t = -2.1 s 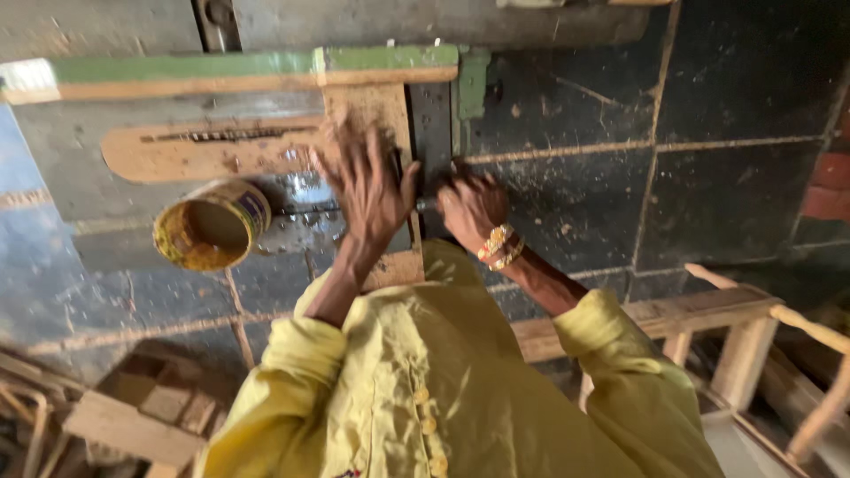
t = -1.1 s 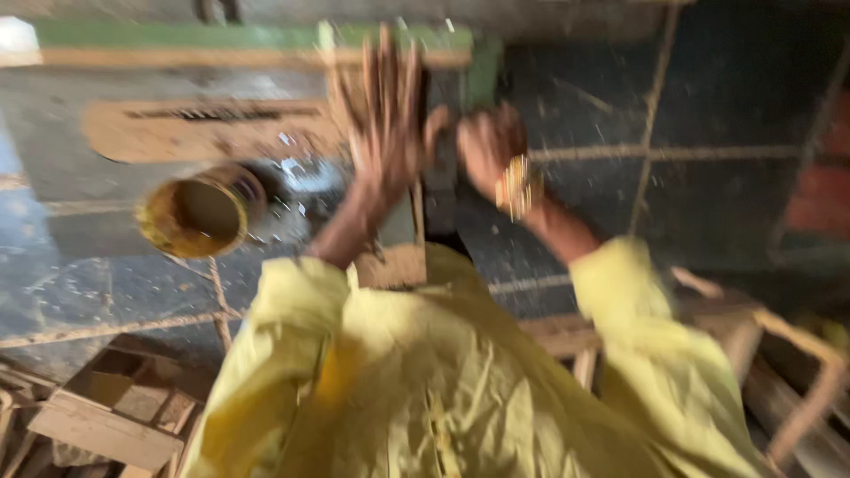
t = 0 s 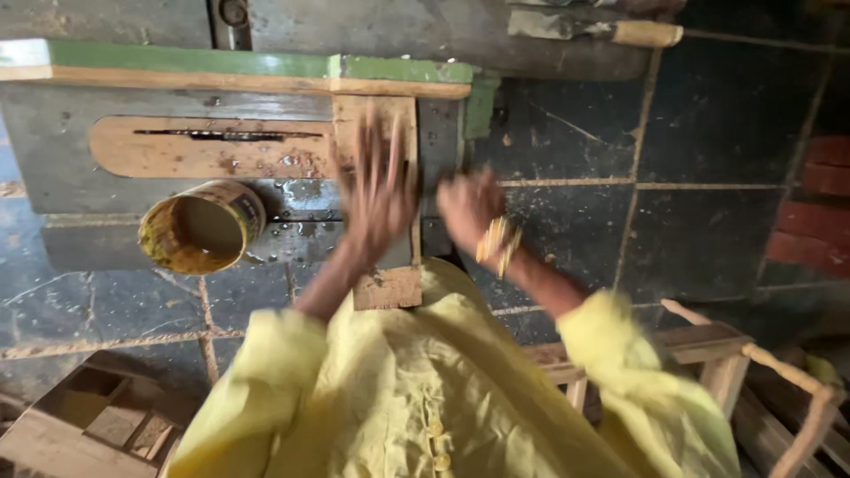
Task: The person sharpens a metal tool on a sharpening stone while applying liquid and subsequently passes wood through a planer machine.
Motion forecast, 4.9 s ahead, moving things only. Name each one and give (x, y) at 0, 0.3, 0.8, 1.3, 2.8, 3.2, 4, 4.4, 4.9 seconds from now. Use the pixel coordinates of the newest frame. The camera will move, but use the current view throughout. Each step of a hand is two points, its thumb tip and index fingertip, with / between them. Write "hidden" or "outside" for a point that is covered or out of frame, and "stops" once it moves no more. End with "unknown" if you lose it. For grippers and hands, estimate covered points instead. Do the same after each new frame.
wooden-handled chisel: hidden (435, 235) (438, 201) (441, 167) hidden (475, 206) (466, 325) (462, 339) (256, 265)
left hand: (416, 164)/(395, 116) (429, 190)/(418, 137) (451, 170)/(439, 116) (427, 146)/(411, 94) (448, 129)/(428, 77) (410, 208)/(380, 136) (467, 290)/(467, 252) (439, 275)/(459, 266) (142, 284)/(131, 265)
right hand: (448, 194)/(450, 194) (452, 225)/(451, 227) (469, 197)/(468, 193) (460, 172)/(459, 172) (471, 157)/(474, 160) (474, 253)/(461, 241) (465, 382)/(454, 368) (475, 396)/(444, 368) (294, 283)/(274, 258)

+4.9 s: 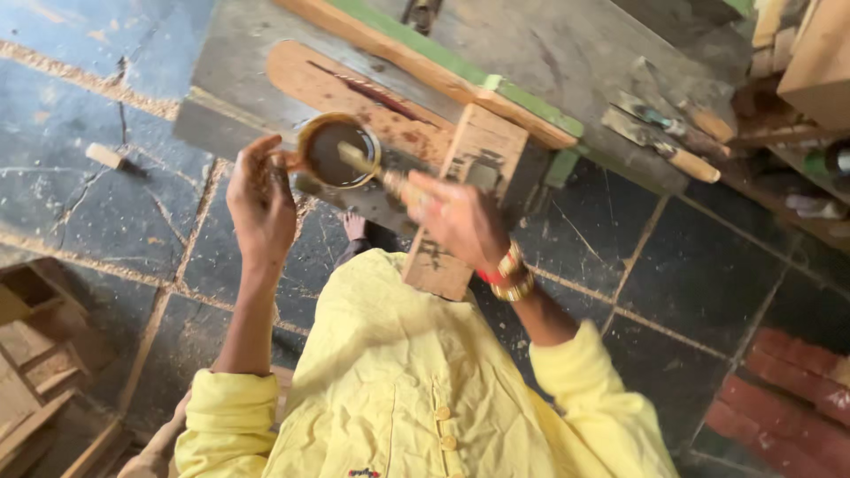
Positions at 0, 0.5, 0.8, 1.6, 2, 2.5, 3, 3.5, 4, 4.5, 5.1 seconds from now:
wooden-handled chisel: (392, 181) (374, 151) (401, 145) (433, 196) (443, 197) (462, 199) (455, 210) (463, 200) (494, 213) (560, 245) (624, 291)
grey sharpening stone: (475, 193) (475, 193) (475, 193) (475, 193) (475, 193) (475, 193) (475, 193) (475, 193) (475, 193) (472, 180) (465, 165)
left hand: (286, 157)/(286, 138) (339, 170)/(322, 141) (344, 179)/(328, 148) (421, 222)/(414, 167) (353, 180)/(351, 134) (334, 175)/(339, 145) (387, 163)/(396, 157) (372, 177)/(385, 178) (360, 163)/(374, 162) (497, 212)/(483, 156) (499, 161)/(488, 103)
right hand: (414, 207)/(406, 183) (357, 153)/(370, 141) (414, 143)/(420, 140) (485, 210)/(476, 193) (502, 220)/(491, 200) (522, 242)/(521, 206) (518, 244)/(513, 210) (529, 237)/(521, 205) (544, 257)/(546, 217) (592, 302)/(611, 266) (649, 334)/(652, 300)

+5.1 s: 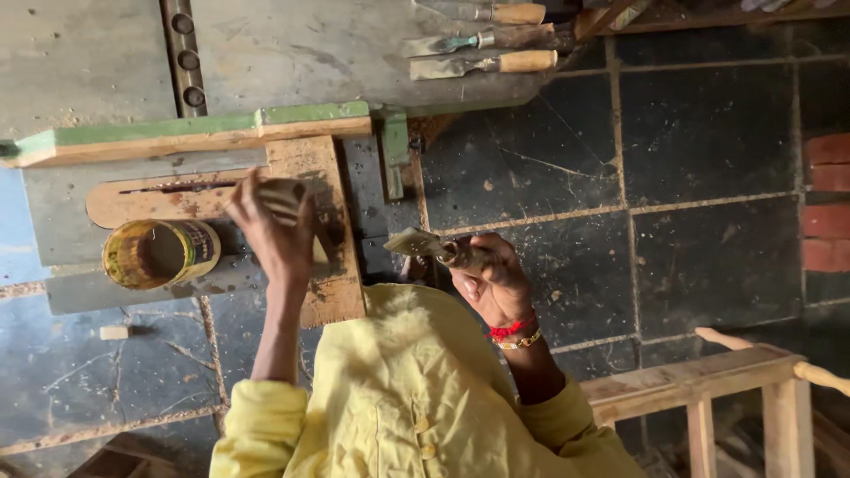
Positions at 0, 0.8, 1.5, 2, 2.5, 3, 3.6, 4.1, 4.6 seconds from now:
wooden-handled chisel: (445, 250) (383, 264) (375, 225) (371, 210) (367, 213) (365, 208) (361, 234) (359, 211) (363, 204)
grey sharpening stone: (295, 215) (323, 229) (322, 222) stops
left hand: (308, 198)/(252, 165) (320, 267)/(308, 248) (314, 249)/(326, 225) (324, 237)/(330, 213) (318, 229)/(321, 211) (320, 223)/(326, 201) (316, 246)/(321, 230) (311, 228)/(318, 205) (306, 216)/(315, 196)
right hand: (492, 275)/(479, 241) (425, 299)/(395, 251) (398, 230)/(375, 213) (379, 214)/(331, 206) (329, 212)/(347, 197) (342, 204)/(351, 201) (333, 232)/(346, 232) (325, 209)/(342, 213) (327, 203)/(346, 203)

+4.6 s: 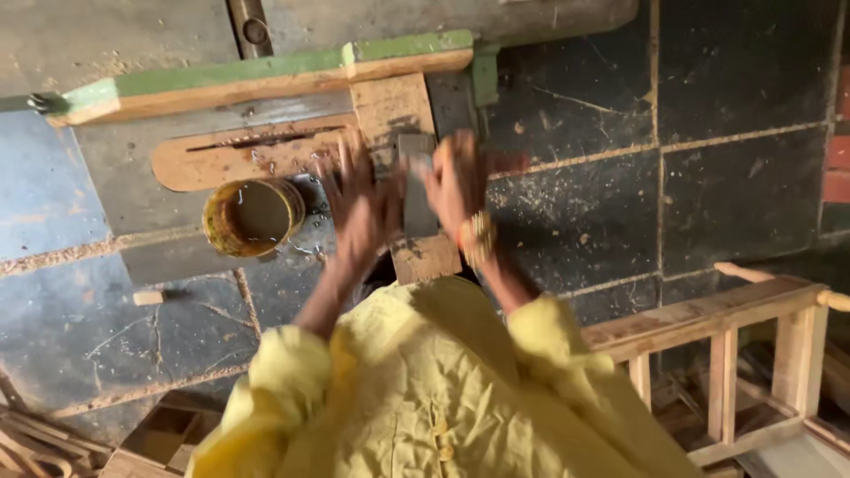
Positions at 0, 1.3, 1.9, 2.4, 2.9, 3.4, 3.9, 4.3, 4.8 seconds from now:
wooden-handled chisel: (460, 163) (462, 221) (456, 149) (458, 207) (458, 194) (473, 181) (466, 216) (465, 205) (465, 215)
left hand: (396, 181)/(402, 157) (405, 224)/(417, 211) (385, 175)/(398, 161) (394, 216)/(404, 190) (408, 186)/(390, 144) (451, 159)/(450, 133) (420, 184)/(432, 185) (416, 181)/(426, 194) (416, 175)/(430, 201)
right hand: (417, 165)/(441, 163) (425, 203)/(447, 209) (414, 146)/(436, 158) (418, 195)/(435, 188) (421, 199)/(433, 194) (455, 205)/(442, 198) (452, 227)/(436, 220) (456, 209)/(453, 199) (457, 219)/(445, 211)

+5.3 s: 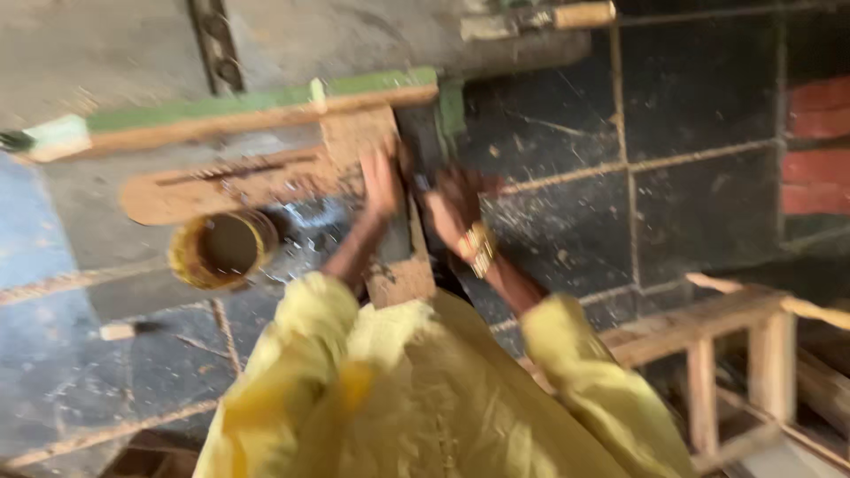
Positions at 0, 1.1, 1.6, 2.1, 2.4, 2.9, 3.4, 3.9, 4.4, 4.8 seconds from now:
wooden-handled chisel: (433, 185) (438, 217) (445, 172) (454, 184) (462, 165) (485, 228) (480, 219) (492, 177) (490, 251) (486, 254)
left hand: (386, 150)/(401, 160) (382, 185)/(403, 209) (401, 146)/(411, 167) (415, 156)/(426, 174) (427, 133)/(437, 145) (484, 203)/(484, 198) (481, 206)/(483, 204) (479, 161)/(476, 173) (468, 215)/(475, 220) (456, 211)/(464, 206)
right hand: (434, 209)/(429, 206) (433, 226)/(424, 218) (448, 203)/(450, 208) (459, 203)/(457, 197) (469, 190)/(470, 190) (496, 239)/(495, 232) (479, 239)/(482, 225) (498, 202)/(499, 199) (491, 242)/(484, 232) (484, 250)/(477, 240)

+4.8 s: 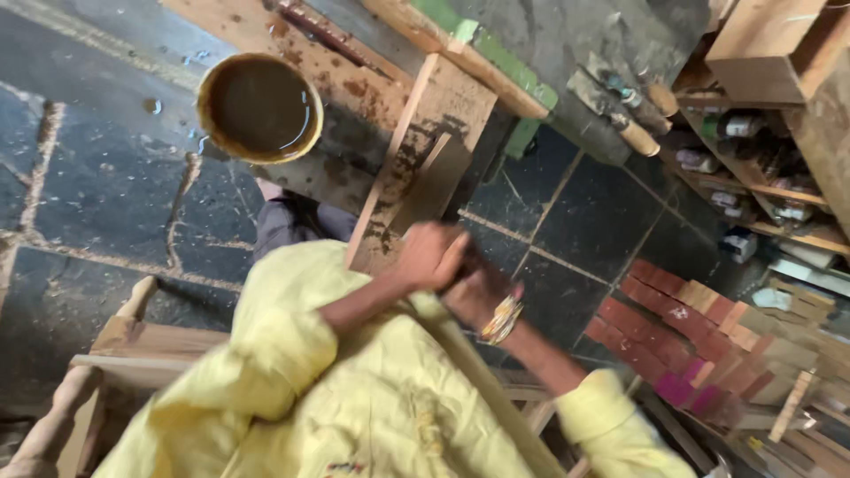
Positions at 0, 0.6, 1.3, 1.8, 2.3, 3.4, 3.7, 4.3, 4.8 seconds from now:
wooden-handled chisel: (465, 266) (504, 199) (517, 261) (554, 348) (534, 346) (465, 317) (477, 321) (502, 337) (465, 247)
grey sharpening stone: (430, 183) (430, 183) (467, 145) (451, 114) (413, 170) (413, 170) (406, 162) (450, 100) (424, 175)
left hand: (479, 214)/(479, 212) (502, 169)/(495, 178) (446, 205)/(452, 164) (444, 147)/(441, 80) (494, 302)/(503, 218) (477, 176)/(458, 174) (448, 150)/(430, 81) (445, 117)/(447, 61) (412, 210)/(419, 171)
right hand: (458, 259)/(457, 246) (474, 224)/(477, 220) (515, 256)/(515, 234) (581, 336)/(559, 319) (554, 336)/(531, 302) (476, 359)/(452, 298) (490, 362)/(461, 301) (512, 378)/(491, 313) (465, 263)/(467, 225)

